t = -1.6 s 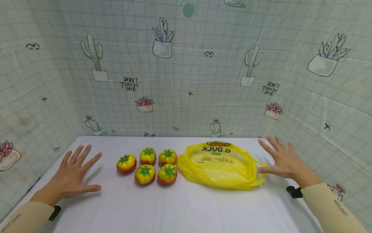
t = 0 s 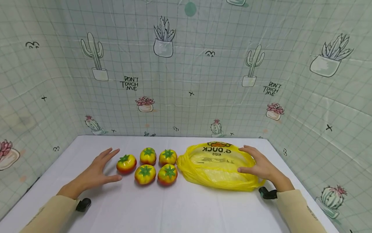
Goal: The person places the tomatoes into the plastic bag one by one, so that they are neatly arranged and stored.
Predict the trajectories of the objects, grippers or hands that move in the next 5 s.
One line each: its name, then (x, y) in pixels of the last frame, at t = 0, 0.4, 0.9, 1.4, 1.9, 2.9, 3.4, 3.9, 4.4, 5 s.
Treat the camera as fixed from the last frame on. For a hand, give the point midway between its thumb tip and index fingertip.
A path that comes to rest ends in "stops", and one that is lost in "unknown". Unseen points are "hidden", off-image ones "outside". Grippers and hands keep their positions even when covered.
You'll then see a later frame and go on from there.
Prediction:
yellow-red tomato: (126, 164) (126, 164) (126, 164) (126, 164) (127, 164) (128, 163) (128, 158) (137, 151) (153, 149) (170, 150)
left hand: (123, 162) (125, 162) (128, 163) (129, 163) (132, 161) (135, 160) (135, 156) (144, 149) (160, 148) (177, 148)
right hand: (239, 158) (241, 160) (244, 162) (244, 164) unknown

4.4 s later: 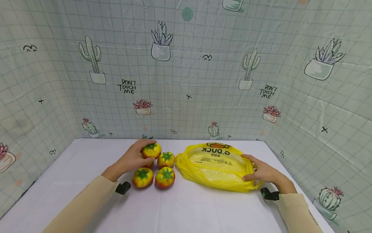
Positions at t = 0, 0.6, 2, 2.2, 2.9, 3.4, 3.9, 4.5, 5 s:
yellow-red tomato: (151, 151) (168, 152) (214, 156) (221, 156) (233, 157) (234, 159) (231, 161) stops
left hand: (158, 150) (174, 151) (219, 155) (225, 155) (237, 158) (238, 159) (235, 160) stops

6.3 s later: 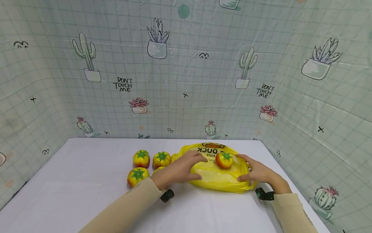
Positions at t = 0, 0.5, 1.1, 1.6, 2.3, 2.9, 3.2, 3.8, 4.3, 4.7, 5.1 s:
left hand: (206, 169) (192, 174) (171, 174) (156, 174) (149, 175) (145, 175) (145, 175) (145, 174) (145, 173) (145, 171) (148, 170)

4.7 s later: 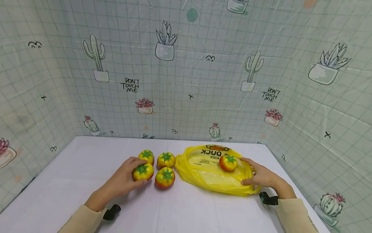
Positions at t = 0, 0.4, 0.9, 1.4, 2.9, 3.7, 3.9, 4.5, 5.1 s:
yellow-red tomato: (143, 172) (145, 172) (149, 174) (153, 176) (180, 171) (198, 160) (201, 160) (209, 153) (212, 156)
left hand: (150, 171) (152, 170) (157, 173) (160, 175) (187, 169) (203, 159) (207, 159) (214, 153) (217, 156)

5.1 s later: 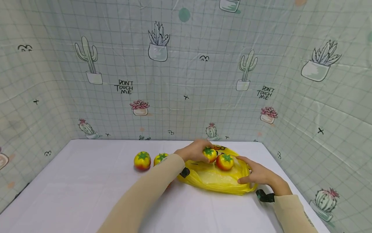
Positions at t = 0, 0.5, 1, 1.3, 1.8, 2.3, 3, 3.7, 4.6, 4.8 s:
left hand: (213, 155) (215, 157) (215, 158) (215, 158) (214, 157) (210, 157) (191, 163) (178, 166) (160, 158) (157, 158)

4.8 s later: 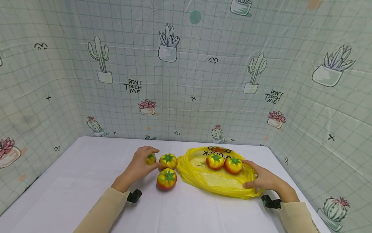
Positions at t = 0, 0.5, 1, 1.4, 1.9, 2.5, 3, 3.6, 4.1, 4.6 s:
yellow-red tomato: (149, 160) (149, 160) (148, 160) (147, 160) (148, 160) (148, 160) (148, 159) (153, 154) (163, 152) (174, 154)
left hand: (162, 157) (156, 155) (154, 156) (153, 157) (154, 157) (153, 157) (154, 156) (159, 152) (169, 150) (180, 153)

